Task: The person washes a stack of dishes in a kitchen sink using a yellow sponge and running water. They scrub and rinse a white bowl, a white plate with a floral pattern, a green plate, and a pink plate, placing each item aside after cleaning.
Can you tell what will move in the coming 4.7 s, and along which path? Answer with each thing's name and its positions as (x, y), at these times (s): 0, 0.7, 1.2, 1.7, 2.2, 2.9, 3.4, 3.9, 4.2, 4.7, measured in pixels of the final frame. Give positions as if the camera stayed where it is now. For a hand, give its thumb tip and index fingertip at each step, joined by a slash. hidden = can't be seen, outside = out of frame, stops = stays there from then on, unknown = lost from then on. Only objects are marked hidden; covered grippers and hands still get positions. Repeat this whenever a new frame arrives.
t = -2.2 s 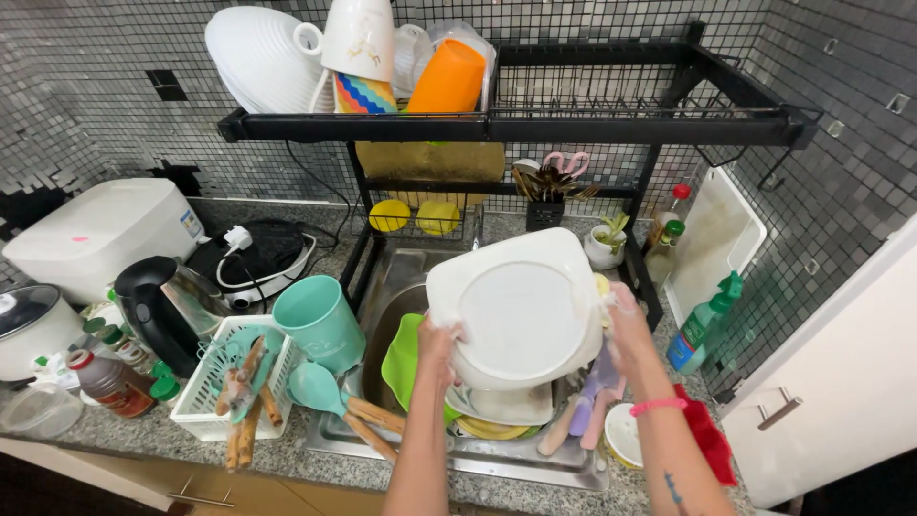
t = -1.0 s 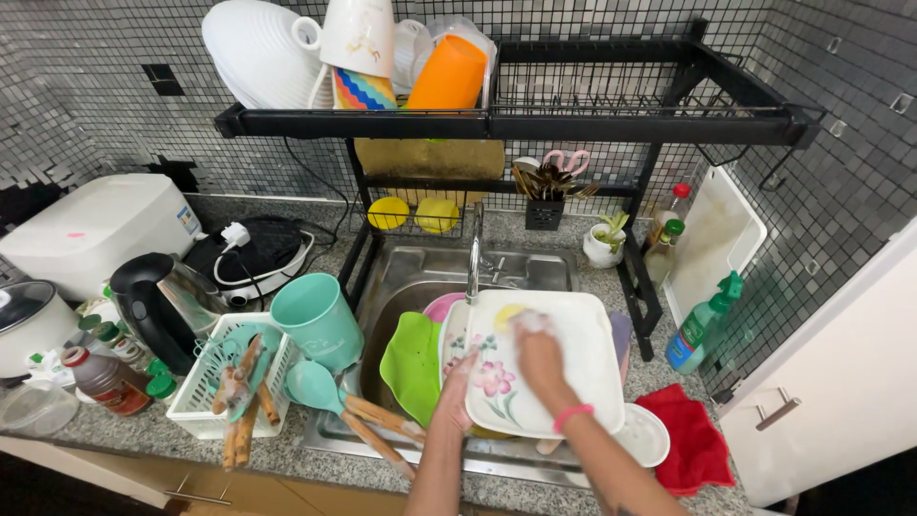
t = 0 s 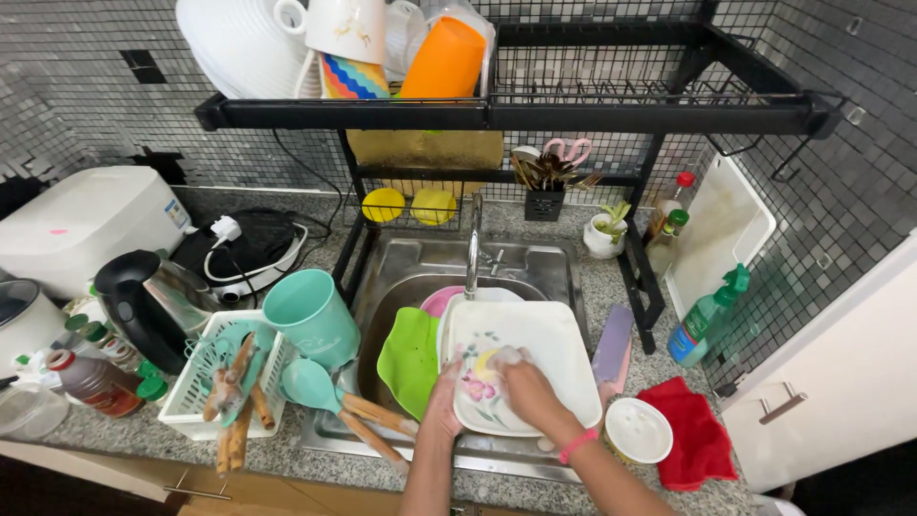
square white floral plate: (521, 367) (549, 375) (542, 390) (538, 391) (576, 412) (541, 401) (526, 401) (572, 428) (590, 440) (594, 443)
yellow sponge: (489, 364) (527, 376) (522, 388) (516, 389) (554, 402) (527, 386) (513, 385) (559, 412) (577, 422) (582, 429)
small white and yellow soap tub: (638, 431) (650, 436) (649, 415) (619, 346) (632, 345) stops
red cloth: (691, 434) (691, 434) (691, 434) (691, 434) (708, 448) (732, 448) stops
bunch of purple and pink knives: (612, 358) (612, 358) (612, 358) (612, 358) (630, 386) (643, 406) (637, 395) (664, 396) (666, 397) (674, 417)
left hand: (461, 351)/(484, 347) (495, 368)/(508, 369) (487, 370)/(500, 373) (480, 375)/(490, 381) (513, 388)/(525, 390) (484, 382)/(491, 385) (468, 383)/(476, 381) (515, 403)/(518, 402) (532, 412)/(538, 409) (537, 428)/(528, 417)
right hand: (510, 381)/(491, 364) (653, 400)/(649, 387) (674, 395)/(668, 389) (635, 355)/(639, 352) (665, 415)/(682, 409) (618, 403)/(656, 391) (600, 402)/(630, 395) (660, 423)/(672, 386) (660, 417)/(677, 388) (604, 416)/(609, 389)

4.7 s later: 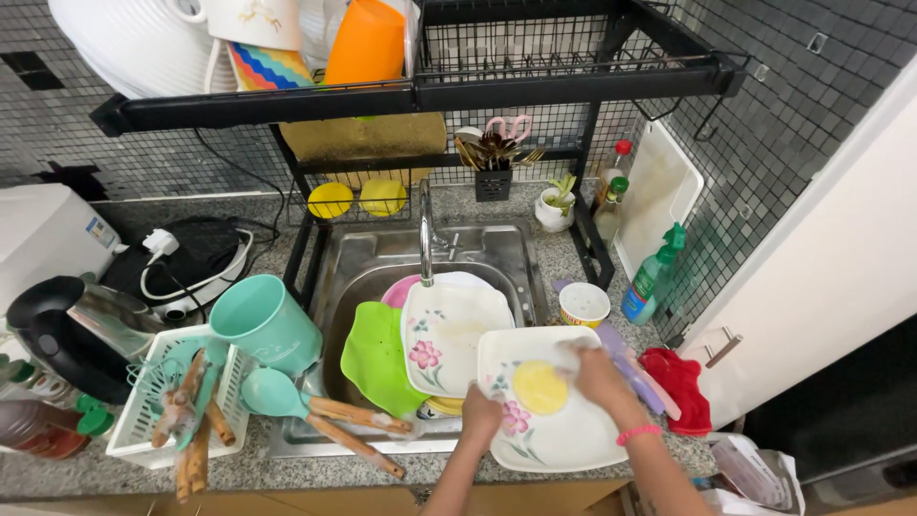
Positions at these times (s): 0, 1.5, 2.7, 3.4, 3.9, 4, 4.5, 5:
square white floral plate: (454, 334) (454, 334) (415, 318) (382, 324) (447, 327) (443, 325) (475, 320) (507, 327)
yellow sponge: (540, 387) (552, 303) (414, 321) (350, 349) (425, 321) (419, 346) (455, 290) (445, 301)
left hand: (500, 394)/(491, 386) (534, 317)/(537, 304) (418, 326)/(404, 324) (335, 360)/(340, 352) (397, 368)/(397, 349) (393, 360)/(395, 347) (422, 349)/(422, 336) (439, 346)/(444, 333)
right hand: (559, 372)/(561, 347) (564, 306)/(564, 302) (424, 333)/(418, 316) (369, 365)/(352, 353) (441, 329)/(439, 331) (446, 356)/(434, 354) (473, 296)/(462, 295) (463, 310)/(451, 296)

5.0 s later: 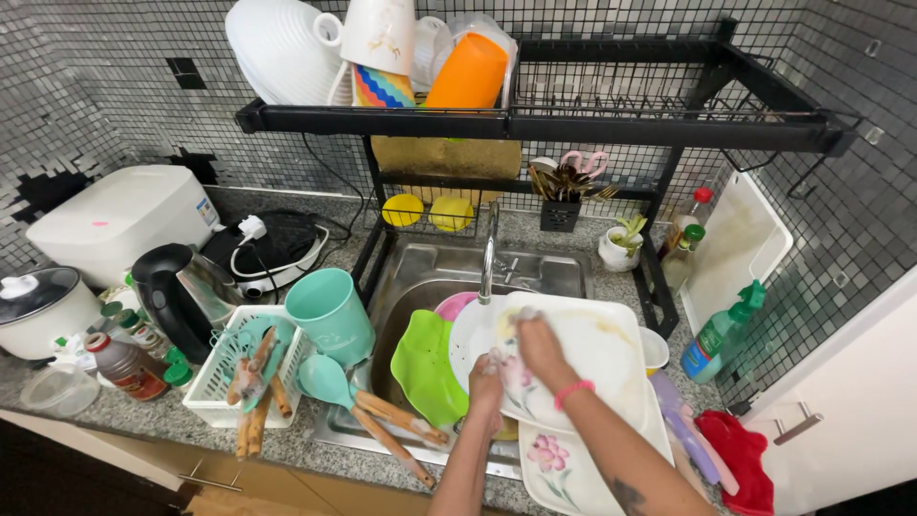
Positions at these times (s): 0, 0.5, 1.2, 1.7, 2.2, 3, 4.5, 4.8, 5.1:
square white floral plate: (570, 361) (569, 354) (531, 352) (524, 349) (529, 336) (560, 357) (543, 355) stops
yellow sponge: (509, 324) (490, 319) (478, 377) (552, 310) (492, 362) (509, 316) (553, 338) (541, 340) (569, 323)
left hand: (496, 367)/(502, 355) (493, 368)/(486, 353) (468, 373)/(468, 357) (457, 356)/(462, 353) (481, 366)/(475, 353) (499, 362)/(497, 354) (481, 363)/(488, 354) (478, 358)/(483, 354) (475, 362)/(480, 356)
right hand: (526, 336)/(515, 320) (506, 329)/(494, 317) (499, 381)/(486, 372) (560, 313)/(555, 308) (508, 363)/(497, 352) (525, 323)/(519, 314) (571, 312)/(580, 302) (543, 353)/(546, 335) (575, 330)/(574, 327)

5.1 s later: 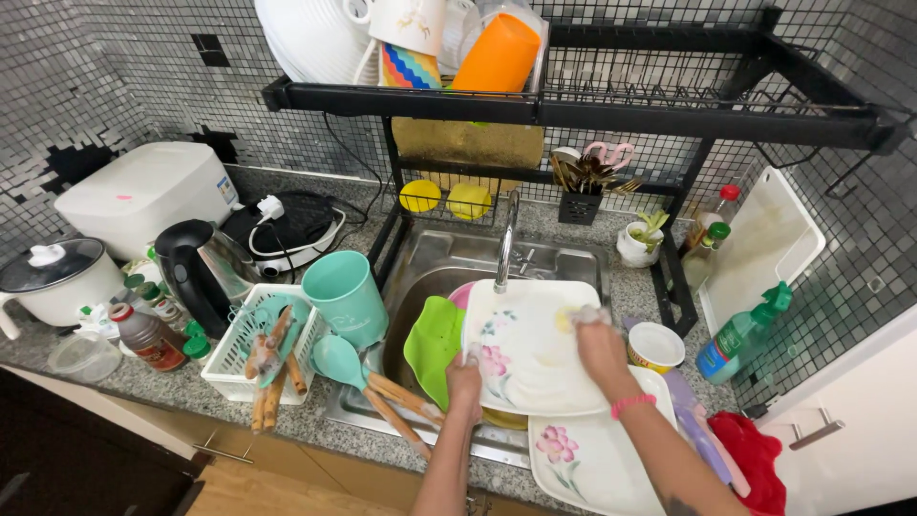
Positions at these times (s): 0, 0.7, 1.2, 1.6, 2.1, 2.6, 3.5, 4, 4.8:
square white floral plate: (537, 345) (535, 344) (562, 338) (578, 337) (606, 328) (578, 357) (560, 363) (568, 356) (582, 362)
yellow sponge: (570, 318) (552, 343) (519, 365) (631, 312) (691, 306) (665, 315) (584, 304) (548, 342) (585, 282)
left hand: (476, 354)/(481, 348) (466, 346)/(476, 355) (491, 344)/(499, 346) (509, 357)/(516, 356) (522, 330)/(555, 349) (516, 356)/(530, 349) (512, 377)/(520, 370) (512, 366)/(514, 368) (528, 370)/(534, 353)
right hand: (576, 325)/(576, 322) (572, 355)/(561, 348) (543, 382)/(530, 372) (638, 325)/(636, 301) (686, 310)/(692, 288) (669, 333)/(653, 307) (602, 318)/(595, 306) (573, 356)/(558, 338) (605, 299)/(596, 288)

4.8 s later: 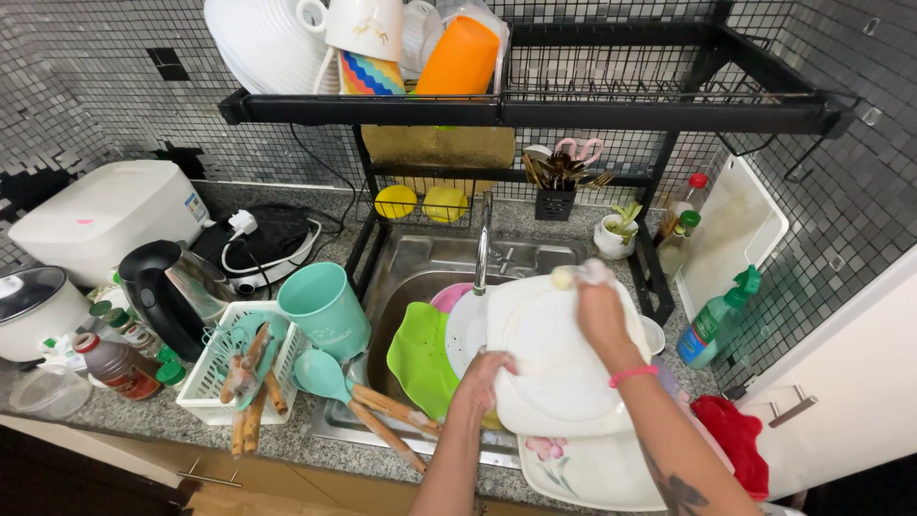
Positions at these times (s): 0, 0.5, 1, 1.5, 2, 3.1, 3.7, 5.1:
square white floral plate: (566, 355) (579, 351) (585, 359) (589, 347) (578, 347) (581, 343) (576, 339) (575, 364)
yellow sponge: (565, 277) (527, 345) (581, 309) (531, 383) (625, 349) (593, 356) (638, 300) (514, 356)
left hand: (513, 367)/(519, 350) (519, 361)/(521, 354) (533, 338)/(528, 341) (535, 333)/(537, 331) (530, 333)/(533, 328) (535, 339)/(536, 328) (531, 330)/(531, 326) (502, 335)/(522, 336)
right hand: (585, 292)/(576, 281) (552, 367)/(539, 346) (596, 325)/(590, 308) (548, 426)/(531, 392) (645, 372)/(635, 342) (610, 378)/(607, 357) (651, 325)/(657, 297) (536, 381)/(531, 358)

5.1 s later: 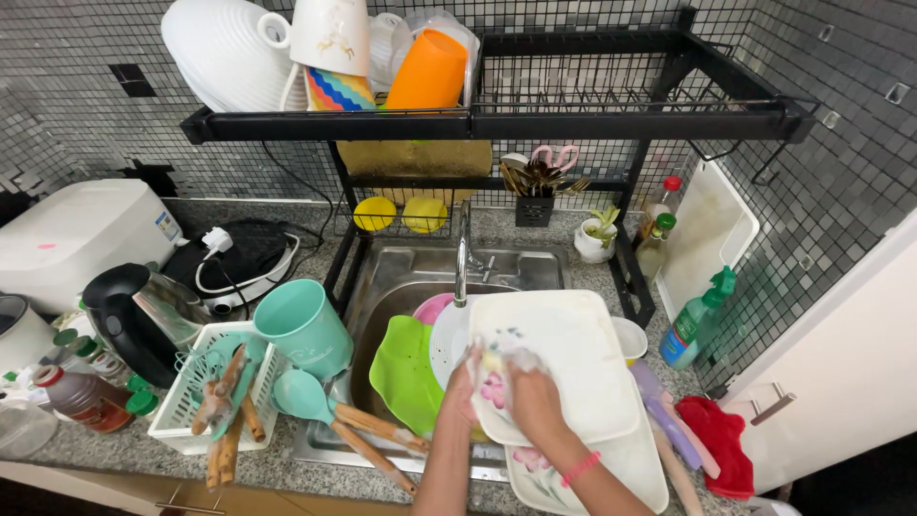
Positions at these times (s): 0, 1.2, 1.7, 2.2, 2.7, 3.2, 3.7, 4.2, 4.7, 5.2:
square white floral plate: (553, 367) (581, 431) (576, 423) stops
yellow sponge: (494, 361) (626, 414) (601, 379) (595, 322) (605, 327) (476, 329) (464, 336) (428, 331) (439, 383) (493, 350)
round white plate: (450, 344) (450, 344) (450, 344) (450, 344) (450, 344) (476, 343) (474, 349) (382, 336) (459, 365) (522, 388)
left hand: (482, 341)/(502, 341) (514, 401)/(508, 388) (513, 386)/(503, 378) (579, 354)/(584, 333) (551, 338)/(545, 320) (438, 357)/(415, 337) (437, 341)/(432, 340) (336, 359)/(338, 355) (398, 369)/(405, 361) (455, 373)/(464, 366)
right hand: (517, 385)/(511, 362) (637, 433)/(646, 419) (609, 392)/(618, 378) (605, 328)/(607, 318) (608, 333)/(615, 322) (476, 328)/(480, 323) (467, 334)/(469, 324) (445, 338)/(436, 331) (466, 385)/(453, 377) (487, 370)/(481, 361)

